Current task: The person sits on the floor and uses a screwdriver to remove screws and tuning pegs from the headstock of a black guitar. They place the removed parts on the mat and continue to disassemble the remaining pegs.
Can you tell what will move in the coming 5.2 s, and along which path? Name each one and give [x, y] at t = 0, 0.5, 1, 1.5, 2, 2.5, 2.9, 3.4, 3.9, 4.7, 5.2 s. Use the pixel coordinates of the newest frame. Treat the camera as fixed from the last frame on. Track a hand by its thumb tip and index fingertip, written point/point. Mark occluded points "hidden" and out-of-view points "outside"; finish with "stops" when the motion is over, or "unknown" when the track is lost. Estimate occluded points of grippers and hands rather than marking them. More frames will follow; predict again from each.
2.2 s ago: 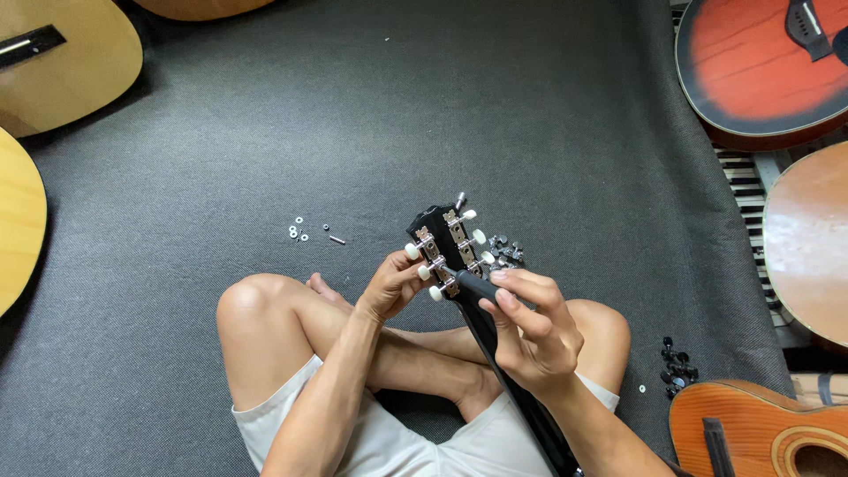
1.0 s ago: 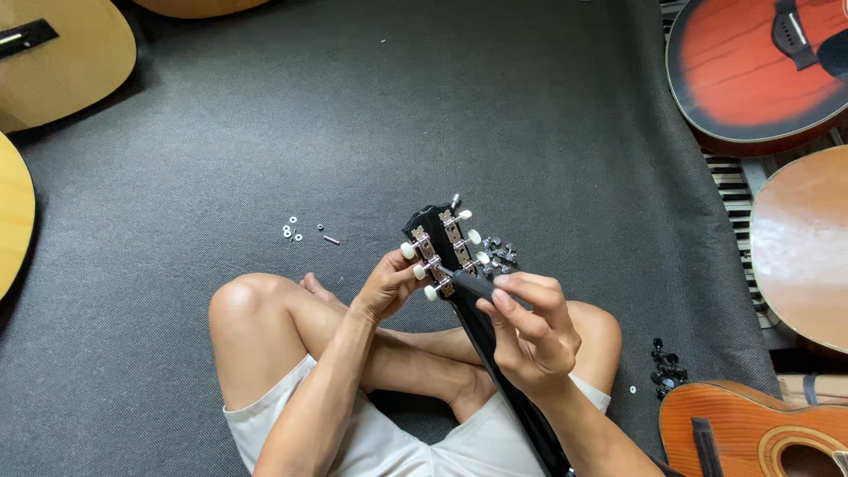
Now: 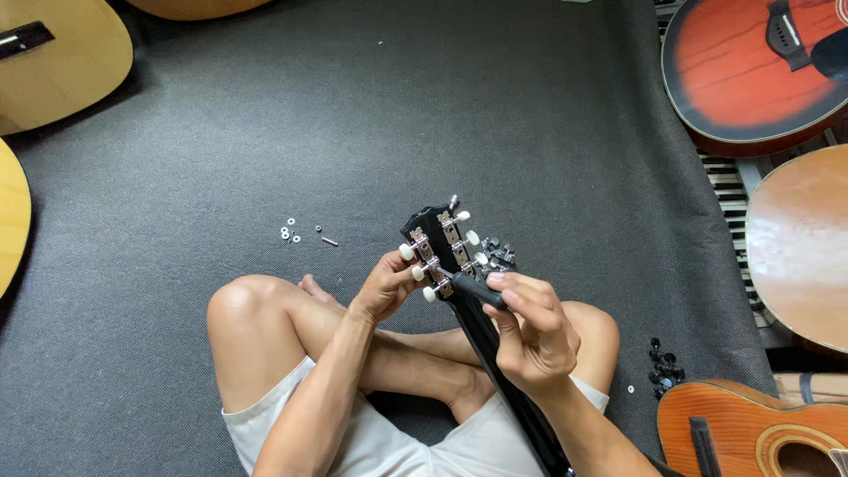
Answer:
left hand: [424, 269]/[432, 258] [425, 270]/[434, 254] [422, 269]/[432, 256] [421, 269]/[432, 255] [421, 270]/[433, 255] [421, 270]/[433, 254] [420, 269]/[434, 253] [423, 268]/[436, 252] [418, 264]/[426, 259] [428, 277]/[408, 270] [432, 270]/[413, 273]
right hand: [494, 304]/[508, 298] [490, 309]/[502, 304] [483, 308]/[496, 302] [485, 311]/[503, 308] [485, 311]/[498, 310] [486, 310]/[496, 310] [482, 310]/[500, 308] [482, 307]/[497, 300] [490, 305]/[500, 307] stops

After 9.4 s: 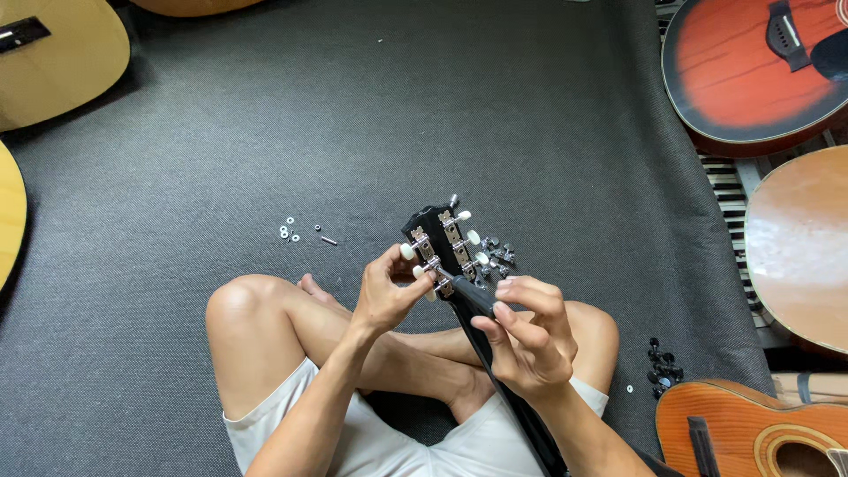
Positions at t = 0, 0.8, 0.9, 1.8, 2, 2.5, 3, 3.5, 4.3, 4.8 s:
right hand: [482, 319]/[499, 313] [499, 303]/[501, 300] [491, 310]/[499, 303] [481, 321]/[493, 316] [490, 311]/[501, 311] stops

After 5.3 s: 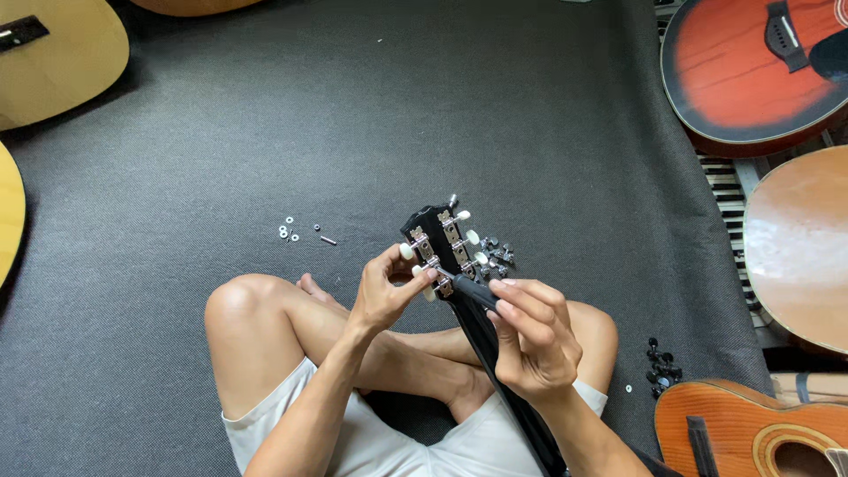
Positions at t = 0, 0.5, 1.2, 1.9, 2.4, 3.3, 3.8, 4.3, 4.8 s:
black-handled screwdriver: [472, 289] [469, 292] [468, 295] [469, 293] [483, 286] [499, 297] [574, 306] stops
small tuner gear: hidden hidden hidden hidden hidden [445, 266] [373, 239] [328, 222] [326, 227]
left hand: [436, 271]/[419, 272] [403, 250]/[411, 274] [417, 259]/[416, 256] [336, 245]/[334, 247] [361, 252]/[360, 248] [444, 275]/[439, 272] [372, 239]/[374, 236] [327, 222]/[330, 221] [319, 229]/[323, 223]
right hand: [497, 312]/[501, 306] [491, 312]/[494, 307] [480, 314]/[486, 309] [484, 310]/[491, 308] [498, 300]/[507, 297] [516, 312]/[528, 311] [598, 325]/[625, 319] [610, 312]/[635, 312] [611, 311]/[635, 310]

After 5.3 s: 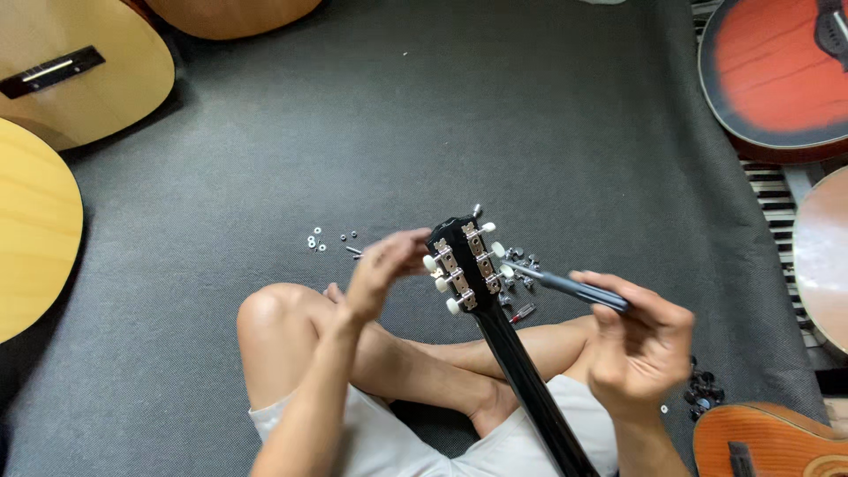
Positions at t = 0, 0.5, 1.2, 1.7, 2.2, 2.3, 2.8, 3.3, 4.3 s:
black-handled screwdriver: [567, 285] [493, 273] [487, 269] [468, 276] [468, 274] [469, 271] [471, 269] [469, 271] [481, 264]
left hand: [407, 244]/[429, 232] [425, 266]/[437, 246] [425, 264]/[437, 245] [423, 265]/[434, 246] [444, 262]/[439, 248] [449, 257]/[444, 243] [451, 259]/[445, 241] [450, 262]/[444, 240] [458, 263]/[455, 246]
right hand: [602, 305]/[628, 296] [511, 284]/[530, 271] [507, 279]/[525, 266] [479, 289]/[487, 277] [473, 285]/[486, 274] [474, 281]/[492, 272] [469, 274]/[492, 274] [475, 280]/[492, 277] [480, 269]/[472, 256]

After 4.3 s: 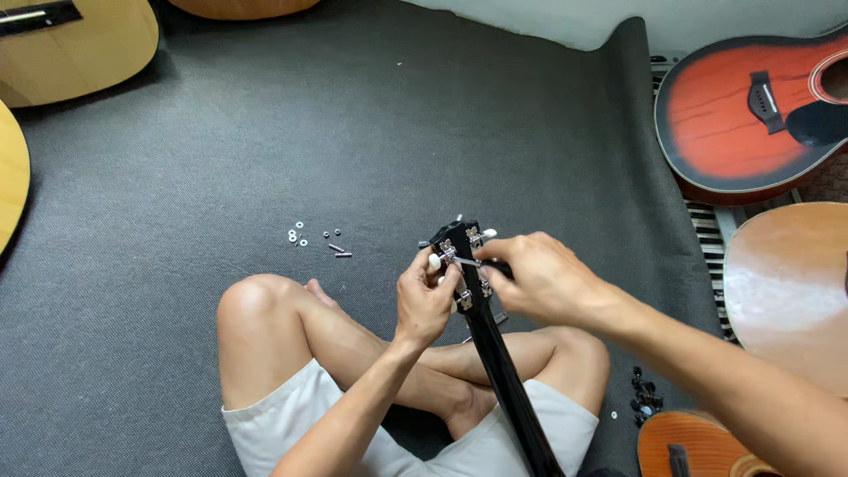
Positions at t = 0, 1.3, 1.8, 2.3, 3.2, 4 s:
black-handled screwdriver: [488, 265] [461, 264] [456, 266] [452, 264] [474, 269] [487, 272]
left hand: [455, 265]/[453, 249] [451, 270]/[452, 253] [452, 270]/[452, 254] [467, 277]/[446, 251] stops
right hand: [489, 269]/[477, 258] [477, 274]/[466, 266] [493, 279]/[466, 261] [481, 280]/[471, 270] [468, 270]/[470, 246] [499, 284]/[512, 277]

